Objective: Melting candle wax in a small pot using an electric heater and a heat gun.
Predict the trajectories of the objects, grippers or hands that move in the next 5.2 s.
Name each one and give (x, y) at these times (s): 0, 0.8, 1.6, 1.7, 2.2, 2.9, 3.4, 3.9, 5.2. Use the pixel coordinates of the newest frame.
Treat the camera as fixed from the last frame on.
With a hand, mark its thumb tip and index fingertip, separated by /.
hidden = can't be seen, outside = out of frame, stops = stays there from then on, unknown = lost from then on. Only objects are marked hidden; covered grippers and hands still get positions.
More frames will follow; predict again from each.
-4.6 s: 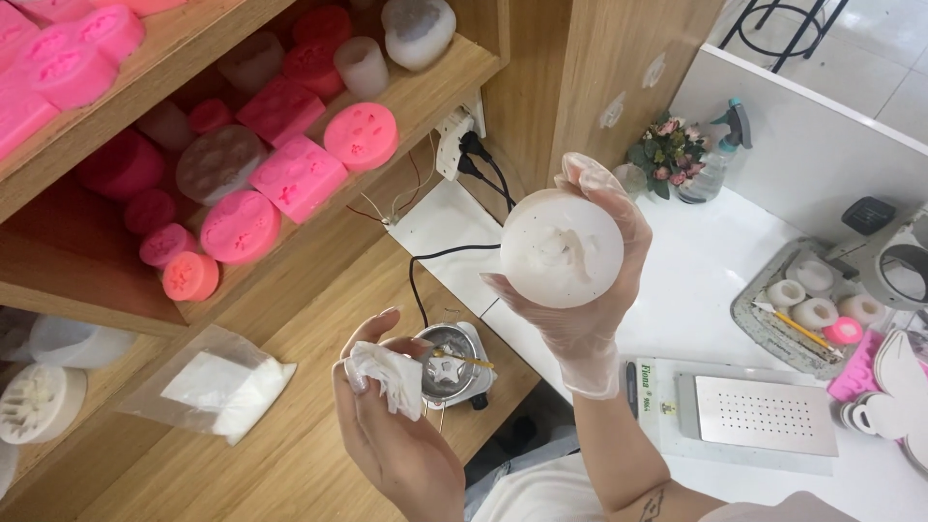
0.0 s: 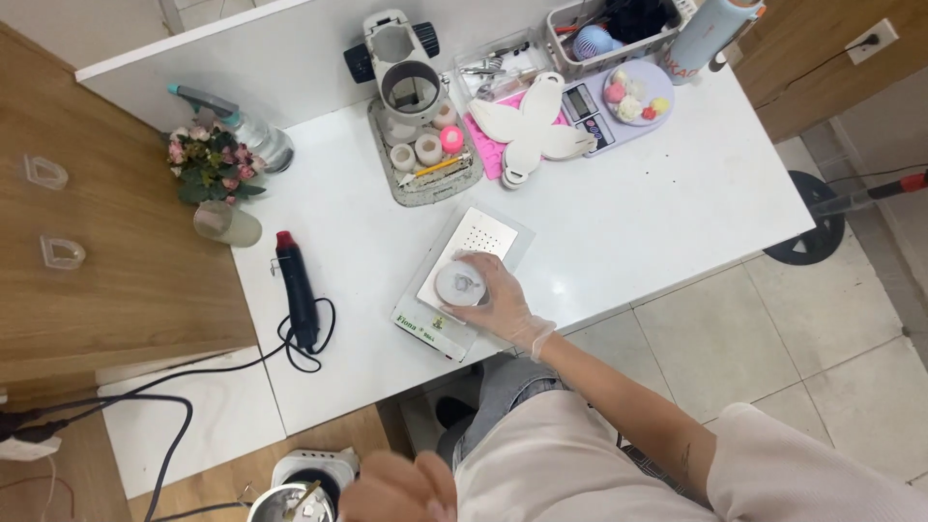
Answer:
round white silicone mold: (460, 283) (459, 290) (433, 260) (433, 260) (433, 260) (433, 260) (433, 260) (433, 260) (438, 299)
crumpled white tissue: hidden (418, 464) (419, 422) (425, 403) (512, 341) (556, 302) (562, 292) (577, 268) (399, 402)
right hand: (448, 314)/(460, 259) (446, 305)/(468, 259) (540, 263)/(568, 227) (566, 247)/(592, 220) (621, 160)/(658, 133) (603, 122)/(631, 97) (608, 120)/(641, 88) (645, 147)/(676, 111) (460, 331)/(449, 301)

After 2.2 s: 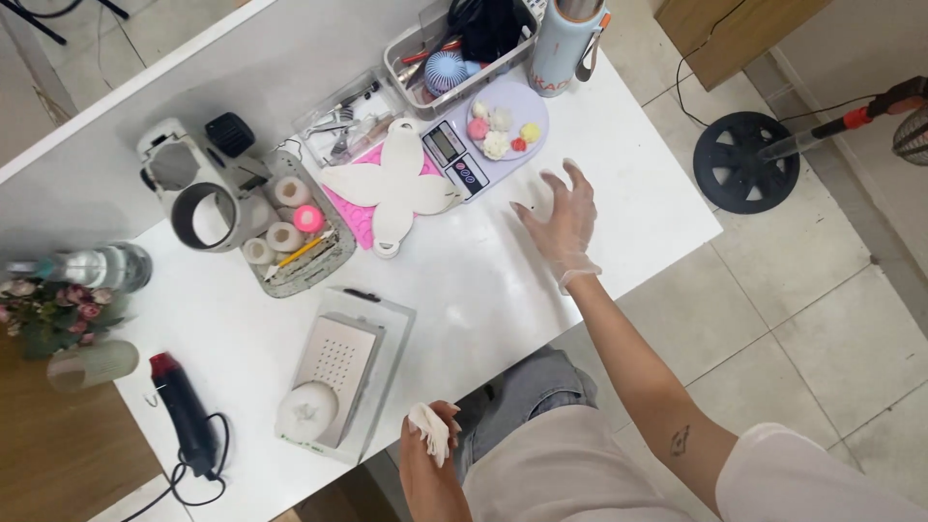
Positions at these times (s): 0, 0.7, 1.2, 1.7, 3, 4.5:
round white silicone mold: (307, 410) (307, 410) (307, 410) (307, 410) (335, 420) (332, 405)
crumpled white tissue: (429, 431) (462, 388) (465, 380) (471, 359) outside (405, 461)
left hand: (402, 420)/(434, 414) (438, 377)/(466, 369) (443, 369)/(470, 359) (448, 365)/(458, 341) outside/(316, 499) (383, 476)/(391, 452)
right hand: (514, 210)/(545, 176) (493, 167)/(516, 136) (499, 164)/(523, 127) (539, 187)/(560, 148) (372, 438)/(357, 408) (451, 313)/(452, 289)

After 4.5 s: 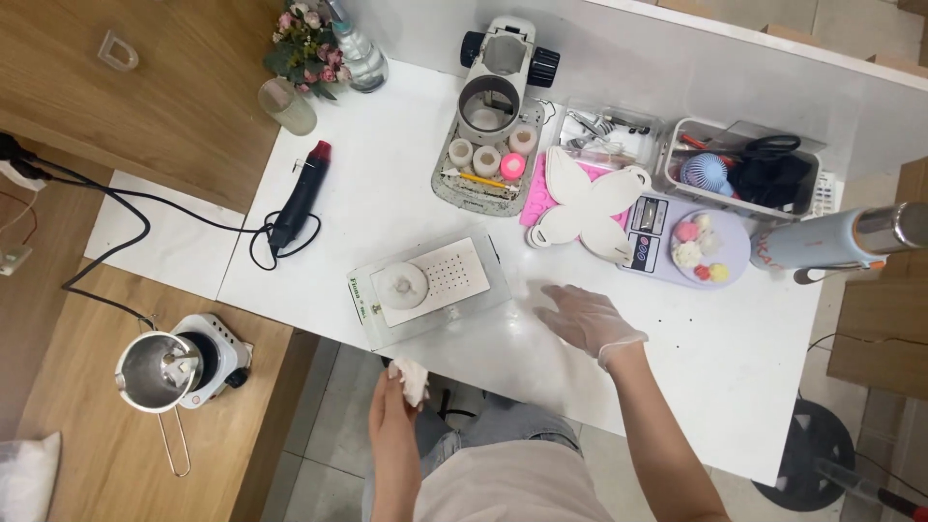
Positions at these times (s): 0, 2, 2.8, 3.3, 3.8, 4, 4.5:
crumpled white tissue: (410, 380) hidden hidden (131, 519) (204, 439) (208, 424) (214, 422)

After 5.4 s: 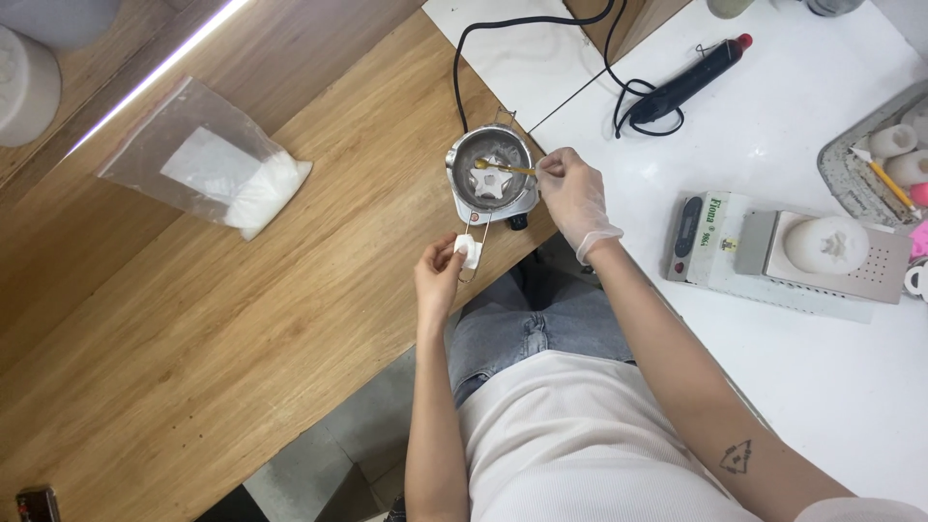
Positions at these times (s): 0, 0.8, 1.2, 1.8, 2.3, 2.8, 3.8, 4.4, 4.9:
small gold spoon: (510, 168) (488, 163) (488, 159) (491, 153) (493, 172) (504, 176) (520, 163) stops
right hand: (540, 172)/(545, 168) (498, 147)/(495, 155) (496, 153)/(493, 162) (498, 149)/(494, 155) (505, 156)/(502, 168) (499, 165)/(500, 169) (533, 217)/(524, 227) (522, 214)/(503, 228) (542, 212)/(523, 227)

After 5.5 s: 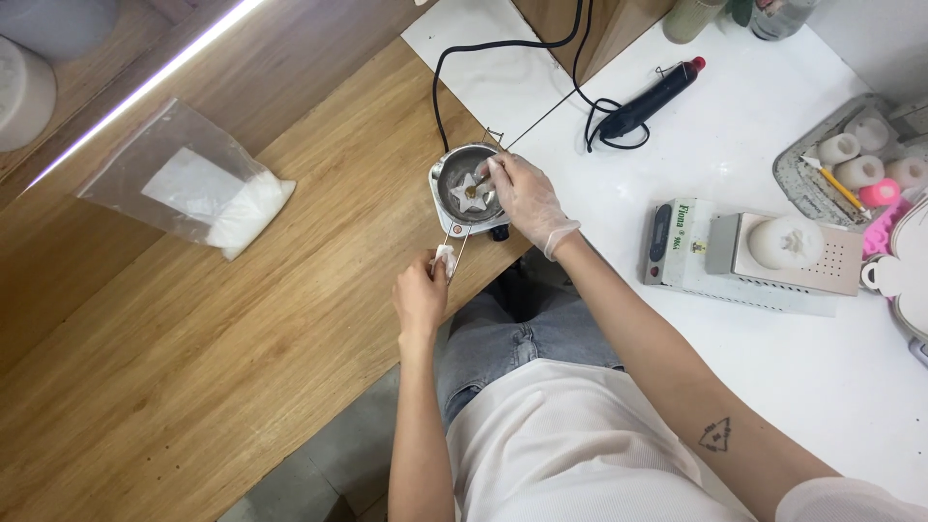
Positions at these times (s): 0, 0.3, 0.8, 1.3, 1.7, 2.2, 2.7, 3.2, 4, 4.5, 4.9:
right hand: (493, 163)/(485, 174) (489, 164)/(486, 179) (482, 162)/(483, 173) (502, 169)/(503, 173) (498, 168)/(498, 176) (494, 164)/(496, 173) (482, 171)/(491, 180) (477, 173)/(483, 182) (496, 161)/(502, 169) (507, 165)/(504, 178) (505, 167)/(504, 179)

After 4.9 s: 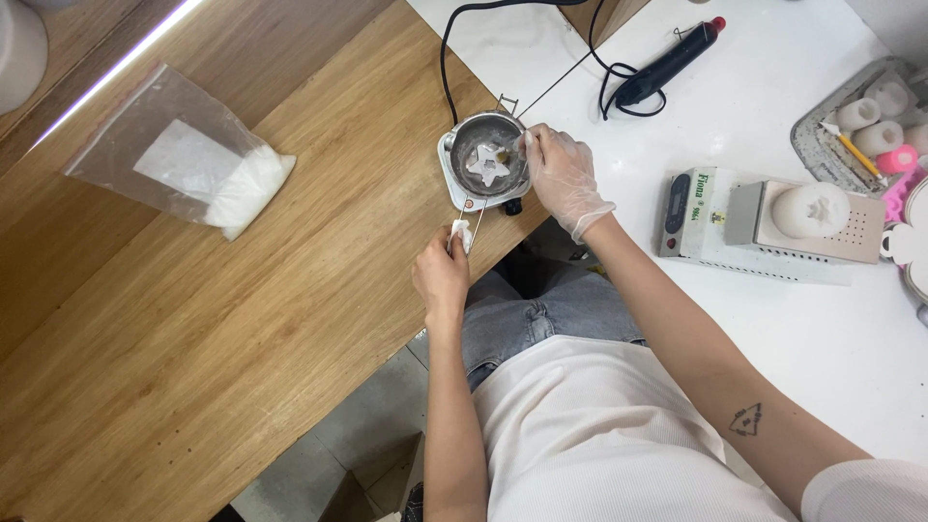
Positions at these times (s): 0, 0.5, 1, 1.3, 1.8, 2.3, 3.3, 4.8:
small gold spoon: (512, 151) (513, 152) (513, 152) (513, 151) (513, 150) (514, 151) (488, 158) (481, 154)
right hand: (529, 137)/(526, 150) (529, 137)/(527, 149) (528, 137)/(526, 151) (528, 136)/(526, 150) (528, 136)/(528, 150) (529, 137)/(527, 150) (498, 147)/(504, 155) (488, 143)/(496, 150)

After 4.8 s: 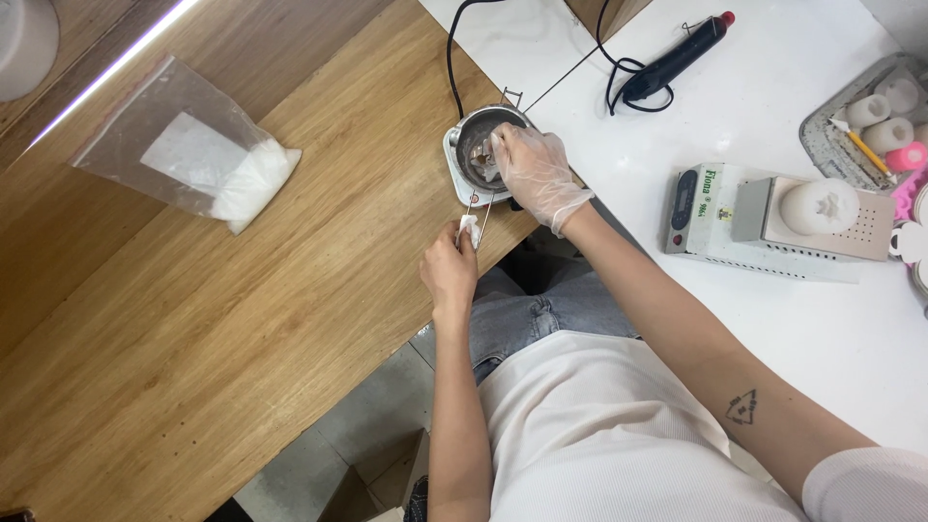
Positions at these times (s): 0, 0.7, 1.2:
small gold spoon: (486, 151) (502, 135) (498, 137)
right hand: (493, 140)/(501, 147) (510, 119)/(510, 131) (504, 121)/(510, 130)

